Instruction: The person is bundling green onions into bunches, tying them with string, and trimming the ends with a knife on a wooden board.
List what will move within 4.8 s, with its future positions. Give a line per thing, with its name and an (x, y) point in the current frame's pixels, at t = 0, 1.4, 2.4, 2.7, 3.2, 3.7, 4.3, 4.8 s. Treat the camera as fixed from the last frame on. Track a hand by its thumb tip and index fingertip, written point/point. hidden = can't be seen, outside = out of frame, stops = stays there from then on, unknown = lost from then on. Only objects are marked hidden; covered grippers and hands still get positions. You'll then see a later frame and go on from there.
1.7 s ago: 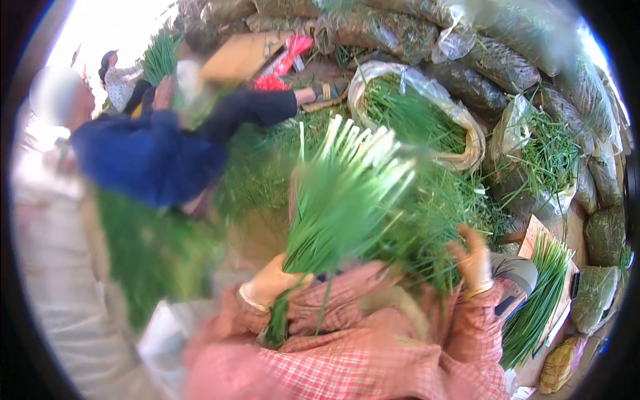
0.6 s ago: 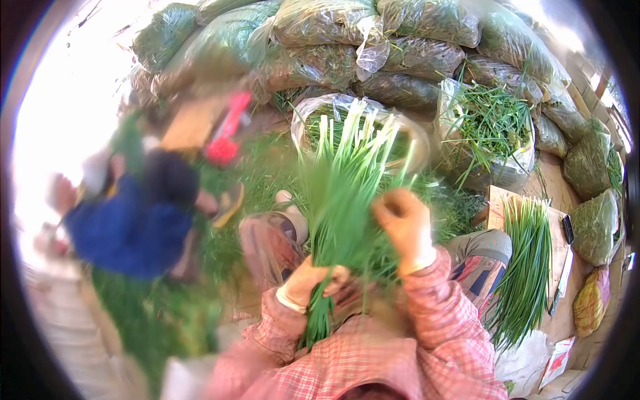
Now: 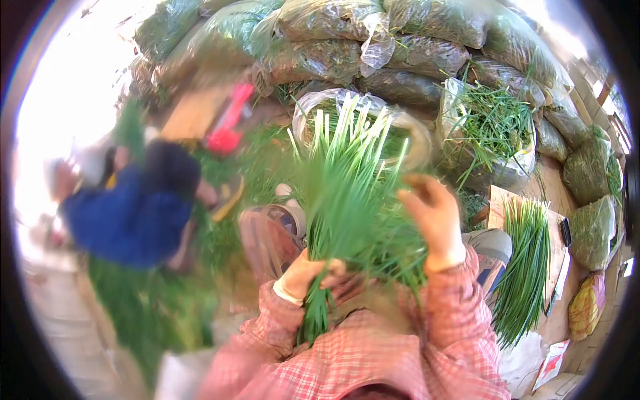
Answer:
bunch of green onions: (338, 200) (390, 201) (418, 231) (416, 232) (417, 235) (415, 237) (405, 242) (403, 244)
left hand: (334, 261)/(341, 257) (360, 248)/(363, 213) (410, 253)/(413, 217) (412, 241)/(410, 205) (415, 247)/(410, 242) (309, 227)/(308, 218) (392, 252)/(390, 232) (382, 247)/(382, 233)
right hand: (399, 198)/(404, 189) (377, 208)/(374, 199) (408, 286)/(396, 261) (402, 289)/(393, 259) (401, 284)/(395, 259) (408, 278)/(397, 258) (393, 286)/(392, 260) (389, 285)/(391, 260)

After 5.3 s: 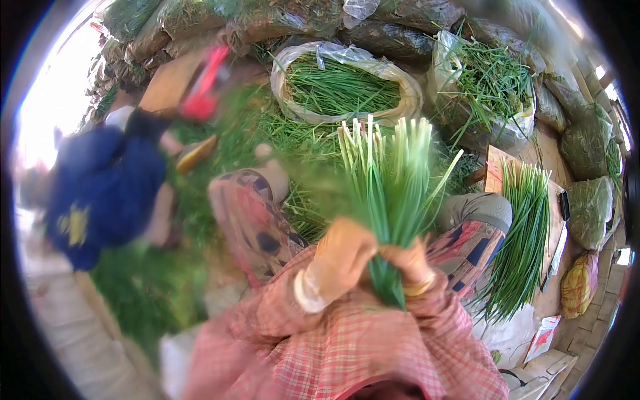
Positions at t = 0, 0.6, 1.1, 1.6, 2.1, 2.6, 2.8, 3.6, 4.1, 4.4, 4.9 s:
bunch of green onions: (390, 208) (334, 225) (327, 218) (342, 220) (336, 137) (264, 127) (245, 87) (555, 222) (535, 215) (543, 216) (539, 209)
pile of aligned green onions: (520, 238) (520, 238) (520, 238) (520, 238) (520, 238) (520, 238) (520, 238) (520, 238) (522, 220) hidden hidden
left hand: (369, 248)/(367, 244) (302, 159)/(342, 135) (301, 175)/(352, 153) (347, 175)/(366, 161) (199, 108)/(212, 109) (164, 96)/(165, 98) (173, 29)/(171, 20) (539, 189)/(537, 180) (528, 202)/(523, 198) (543, 204)/(533, 185) (538, 206)/(530, 192)
right hand: (379, 250)/(378, 228) (338, 266)/(324, 245) (340, 258)/(327, 245) (324, 123)/(321, 109) (511, 110)/(479, 89) (420, 252)/(421, 230) (454, 207)/(504, 133) (562, 228)/(580, 216) (531, 204)/(550, 200) (557, 197)/(553, 197) (545, 188)/(545, 190)

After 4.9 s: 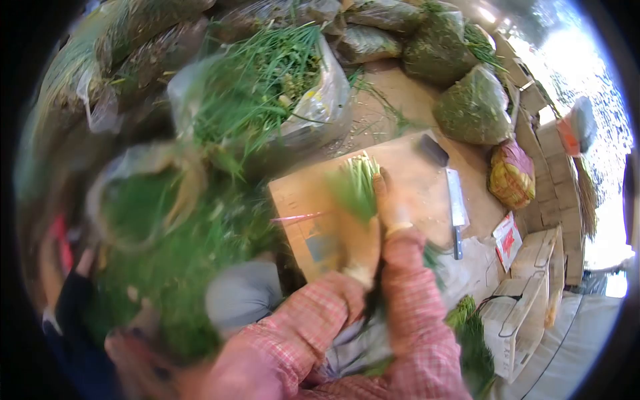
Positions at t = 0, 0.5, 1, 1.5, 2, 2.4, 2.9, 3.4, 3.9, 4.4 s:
bunch of green onions: (372, 225) (373, 224) (373, 224) (373, 224) (373, 224) (375, 236) (382, 238) stops
red tying string: (298, 217) (326, 218) hidden hidden hidden (380, 210) (384, 208) (381, 200) (381, 203) hidden
left hand: (373, 216)/(354, 201) (333, 222)/(319, 205) (308, 231)/(300, 226) (309, 249)/(304, 250) (353, 224)/(354, 218) (368, 219)/(369, 217) (383, 208)/(381, 207) (374, 201)/(370, 203) (375, 201)/(370, 202) (385, 231)/(395, 195)
right hand: (377, 177)/(384, 171) (408, 206)/(405, 206) (391, 186)/(402, 191) (393, 182)/(398, 189) (394, 188)/(396, 191) (387, 192)/(390, 199) (377, 198)/(378, 202) (378, 198)/(379, 200) (384, 202)/(381, 200) (392, 202)/(393, 202)

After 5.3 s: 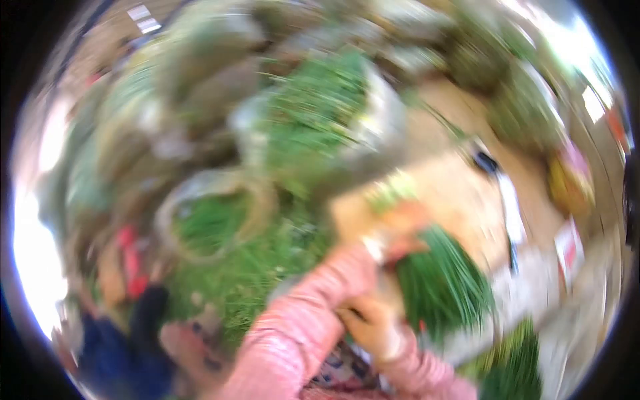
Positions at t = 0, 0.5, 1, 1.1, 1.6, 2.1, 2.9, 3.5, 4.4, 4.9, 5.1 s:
bunch of green onions: (430, 260) (437, 255) (441, 251) (449, 254) (445, 255) (434, 247) (425, 245) (430, 244) (440, 248) (434, 260) (460, 211)
red tying string: hidden (421, 226) (421, 226) (421, 226) (421, 226) (421, 226) (421, 226) (421, 226) (421, 225) (373, 267) hidden
left hand: (421, 242)/(432, 213) (416, 245)/(425, 208) (419, 241)/(427, 208) (430, 232)/(436, 205) (442, 221)/(440, 208) (394, 210)/(405, 206) (391, 222)/(397, 216) (396, 204)/(397, 202) (426, 206)/(429, 193) (420, 260)/(412, 241) (391, 262)/(403, 209)
right hand: (344, 314)/(344, 310) (441, 237)/(445, 227) (455, 329)/(453, 325) (404, 369)/(411, 351) (419, 310)/(420, 304) (429, 260)/(434, 257) (437, 253)/(433, 254) (427, 246)/(451, 231) (370, 284)/(372, 272) (399, 267)/(395, 254) (381, 262)/(410, 229)

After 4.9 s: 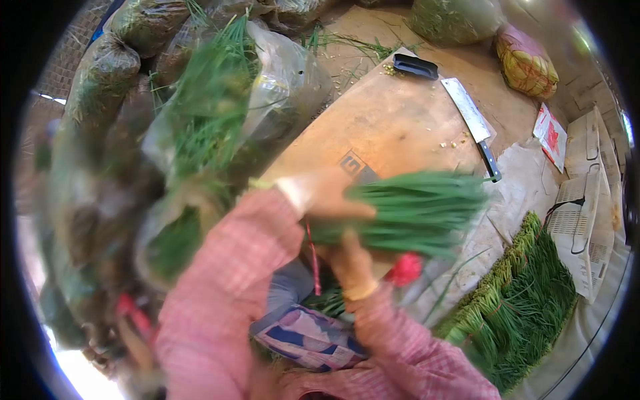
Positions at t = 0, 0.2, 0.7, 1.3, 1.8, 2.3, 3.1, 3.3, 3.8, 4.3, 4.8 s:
bunch of green onions: (380, 212) (362, 144) (272, 142) (325, 138) (420, 165) (368, 189) (358, 182) (359, 181) (360, 179) (361, 176) (365, 174)
red tying string: (312, 245) hidden hidden hidden (358, 246) (334, 200) (334, 191) hidden hidden hidden hidden
left hand: (365, 216)/(352, 193) (301, 249)/(295, 174) (275, 220)/(281, 206) (284, 274)/(276, 204) (403, 139)/(372, 76) (291, 230)/(298, 218) (265, 222)/(273, 215) (267, 238)/(271, 231) (334, 195)/(324, 155) (331, 182)/(322, 174) (332, 186)/(323, 169)
right hand: (344, 233)/(338, 217) (296, 249)/(316, 195) (314, 250)/(311, 203) (320, 246)/(321, 193) (429, 177)/(408, 160) (397, 228)/(398, 207) (331, 173)/(334, 170) (331, 172)/(333, 170) (340, 182)/(339, 178) (333, 215)/(328, 215) (342, 232)/(336, 237)

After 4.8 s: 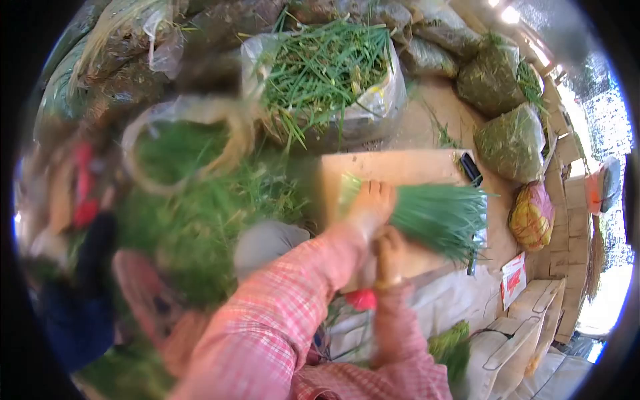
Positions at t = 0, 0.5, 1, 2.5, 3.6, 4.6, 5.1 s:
bunch of green onions: (412, 212) (406, 215) (454, 234) (320, 191) (332, 191) (384, 227) (403, 163)
red tying string: hidden hidden (442, 260) (367, 196) (369, 203) (385, 175) (403, 145)
cleaver with black handle: (479, 232) (479, 232) (479, 232) (422, 250) (407, 218) (454, 213) (506, 275)
left hand: (384, 203)/(387, 188) (391, 232)/(386, 227) (462, 241)/(464, 155) (393, 220)/(397, 204) (397, 220)/(402, 210) (392, 245)/(406, 212) (387, 201)/(384, 158)
right hand: (380, 239)/(373, 239) (393, 201)/(394, 194) (453, 240)/(472, 228) (411, 288)/(411, 289) (403, 244)/(400, 249) (459, 235)/(458, 236) (425, 287)/(500, 243)

